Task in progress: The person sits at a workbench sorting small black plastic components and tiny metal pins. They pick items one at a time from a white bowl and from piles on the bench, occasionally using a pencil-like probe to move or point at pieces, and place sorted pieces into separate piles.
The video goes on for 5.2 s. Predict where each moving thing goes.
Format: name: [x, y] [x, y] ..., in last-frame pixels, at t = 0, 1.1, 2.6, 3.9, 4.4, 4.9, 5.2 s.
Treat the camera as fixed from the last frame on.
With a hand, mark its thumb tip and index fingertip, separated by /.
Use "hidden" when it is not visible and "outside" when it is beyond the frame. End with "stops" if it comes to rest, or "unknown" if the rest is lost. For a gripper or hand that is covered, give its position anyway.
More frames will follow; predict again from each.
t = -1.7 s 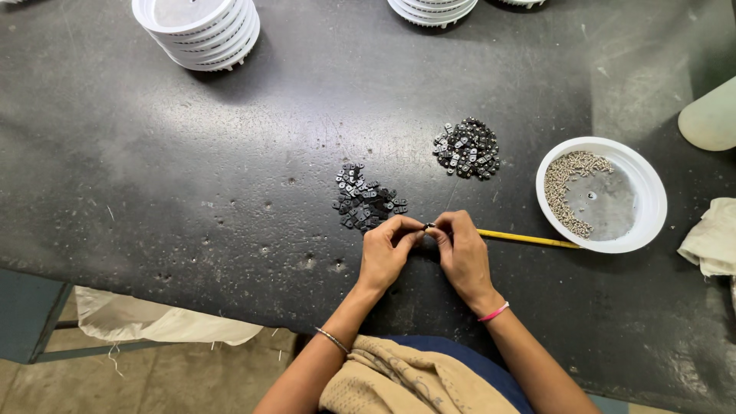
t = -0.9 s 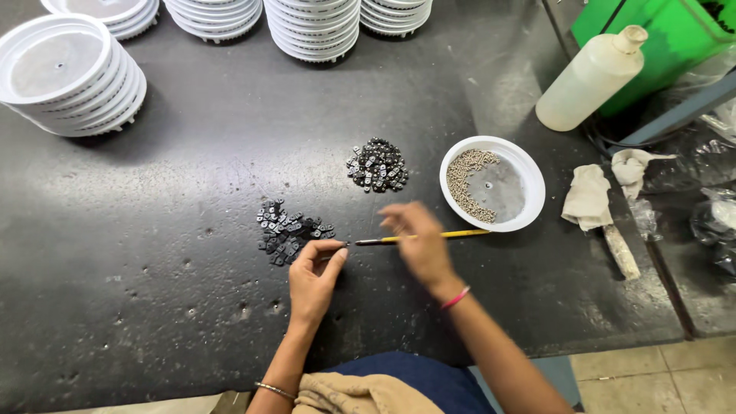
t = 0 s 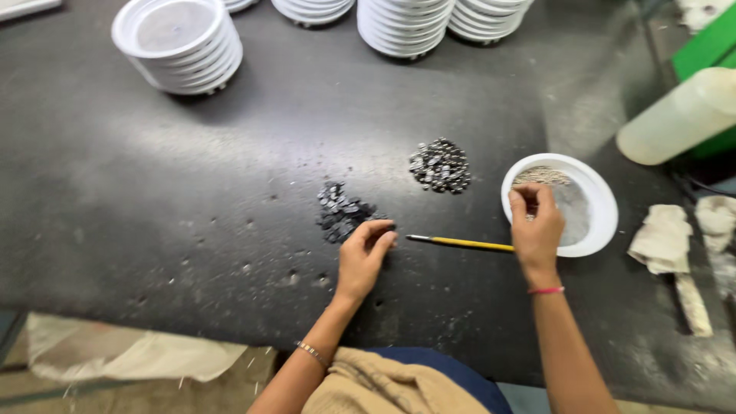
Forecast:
small black plastic piece: [392, 228] [407, 248] hidden hidden hidden hidden hidden
small black plastic piece: hidden hidden hidden [395, 220] [404, 222] [412, 227] [413, 230]
left hand: [390, 235]/[391, 226] [400, 255]/[401, 249] [369, 212]/[372, 201] [390, 225]/[393, 212] [399, 225]/[401, 219] [406, 231]/[406, 225] [404, 233]/[406, 229]
right hand: [513, 194]/[515, 189] [415, 251]/[413, 242] [431, 237]/[427, 232] [529, 185]/[528, 179] [452, 209]/[450, 204] [422, 230]/[421, 225] [421, 232]/[419, 225]

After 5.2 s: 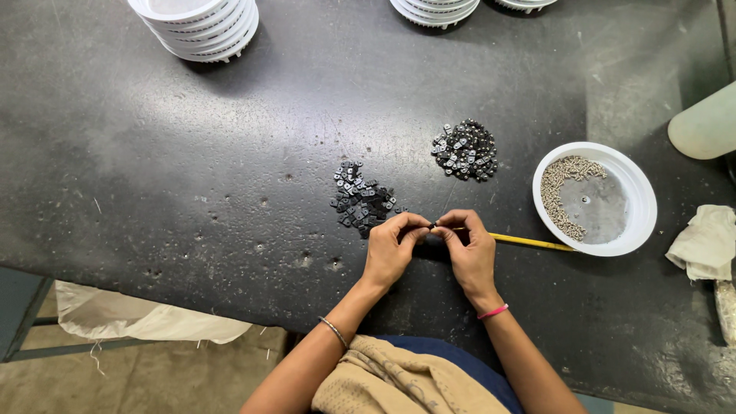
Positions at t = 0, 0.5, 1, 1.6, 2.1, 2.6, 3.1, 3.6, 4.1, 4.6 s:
right hand: [441, 227]/[440, 220] [441, 226]/[436, 220] [564, 181]/[566, 173] [560, 180]/[563, 177] [453, 228]/[453, 224] [440, 232]/[442, 227] [443, 236]/[438, 230] [434, 235]/[436, 222] [431, 234]/[432, 231] [433, 225]/[433, 224]

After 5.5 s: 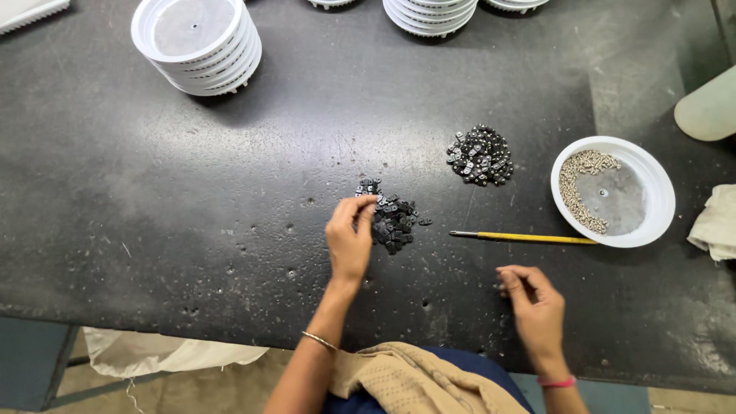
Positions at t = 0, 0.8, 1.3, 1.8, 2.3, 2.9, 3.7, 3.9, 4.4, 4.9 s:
white bowl of metal pins: [613, 192] [613, 192] [613, 194] [576, 233] [572, 242] stops
yellow pencil-like probe: [530, 238] [530, 238] [530, 238] [547, 285] [547, 296] stops
small black plastic piece: hidden hidden [419, 225] [450, 243] [459, 245] [461, 252] [472, 257] [475, 262] [480, 268] [478, 268]
left hand: [372, 203]/[371, 197] [423, 223]/[420, 216] [415, 228]/[412, 222] [444, 247]/[447, 236] [451, 249]/[456, 240] [454, 258]/[461, 248] [463, 260]/[464, 258] [467, 267]/[468, 264] [469, 273]/[471, 265] [469, 275]/[472, 267]
right hand: [504, 273]/[500, 270] [500, 269]/[500, 264] [550, 231]/[558, 215] [515, 272]/[523, 256] [508, 283]/[515, 274] [564, 259]/[561, 247] [492, 264]/[492, 257] [482, 268]/[485, 260] [486, 273]/[489, 266] [485, 274]/[486, 268]

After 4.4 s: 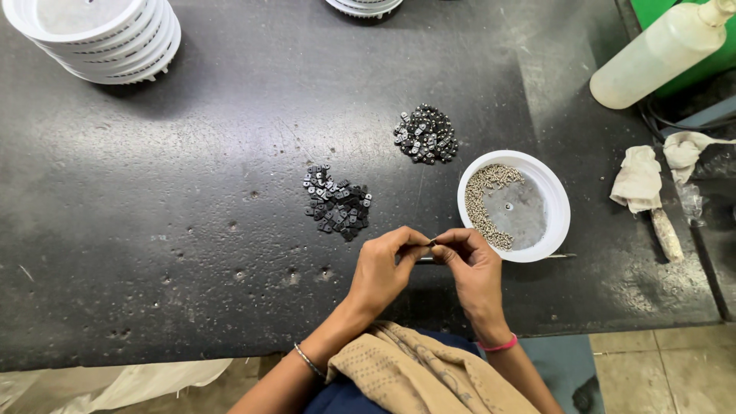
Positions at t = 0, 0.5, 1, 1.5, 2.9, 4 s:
small black plastic piece: [432, 243] [431, 242] [431, 248] [400, 222] [420, 235] [416, 239]
left hand: [422, 248]/[423, 241] [422, 250]/[424, 242] [422, 252]/[425, 244] [394, 227]/[394, 223] [417, 244]/[414, 241] [407, 244]/[407, 239]
right hand: [439, 248]/[441, 240] [438, 248]/[438, 243] [435, 249]/[434, 243] [497, 198]/[495, 190] [427, 241]/[429, 236] [425, 245]/[418, 238]

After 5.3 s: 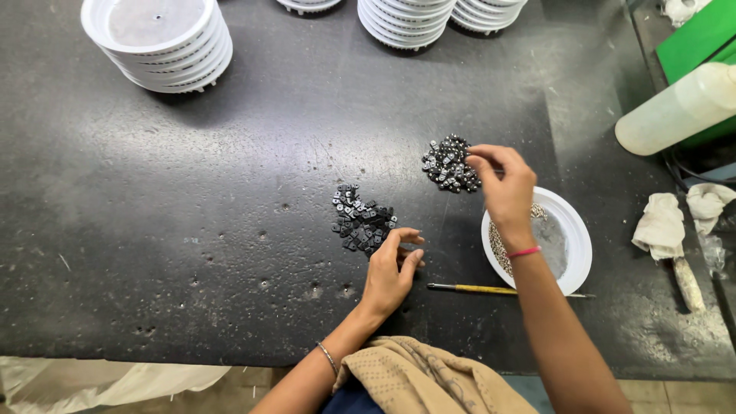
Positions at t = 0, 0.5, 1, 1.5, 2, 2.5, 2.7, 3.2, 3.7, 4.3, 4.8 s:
small black plastic piece: hidden hidden hidden [448, 207] [439, 225] [437, 224] [438, 224] [438, 224] [439, 225] [440, 226] [440, 219]
left hand: [419, 251]/[416, 234] [381, 238]/[381, 220] [397, 226]/[395, 216] [441, 210]/[441, 204] [435, 227]/[437, 221] [432, 228]/[436, 218] [432, 229]/[437, 217] [432, 228]/[437, 218] stops
right hand: [472, 157]/[472, 149] [446, 296]/[441, 289] [425, 313]/[422, 305] [444, 299]/[440, 291] [525, 220]/[538, 203] [527, 250]/[523, 240] [517, 265]/[514, 257] [530, 248]/[530, 238] [522, 248]/[520, 240] [519, 250]/[516, 243] [520, 235]/[518, 230]

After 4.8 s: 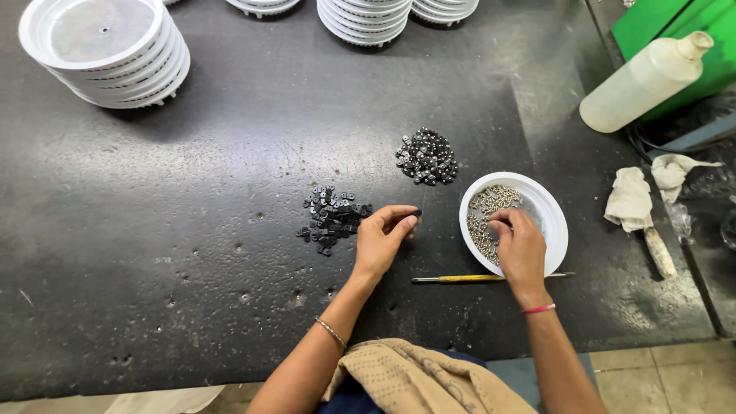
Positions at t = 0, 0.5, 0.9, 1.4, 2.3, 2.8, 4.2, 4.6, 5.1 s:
small black plastic piece: [417, 213] [424, 230] [431, 240] [434, 245] [427, 245] [395, 228] [411, 237] [426, 240] [430, 249]
left hand: [413, 219]/[416, 210] [418, 239]/[418, 231] [425, 248]/[424, 242] [429, 254]/[429, 246] [420, 252]/[420, 243] [387, 231]/[390, 223] [406, 238]/[415, 232] [417, 245]/[420, 242] [422, 252]/[424, 250]
right hand: [496, 221]/[494, 217] [441, 241]/[439, 234] [437, 247]/[440, 241] [440, 249]/[443, 243] [437, 253]/[435, 236] [509, 240]/[509, 232] [436, 254]/[437, 248] [433, 247]/[439, 242] [441, 252]/[437, 243]

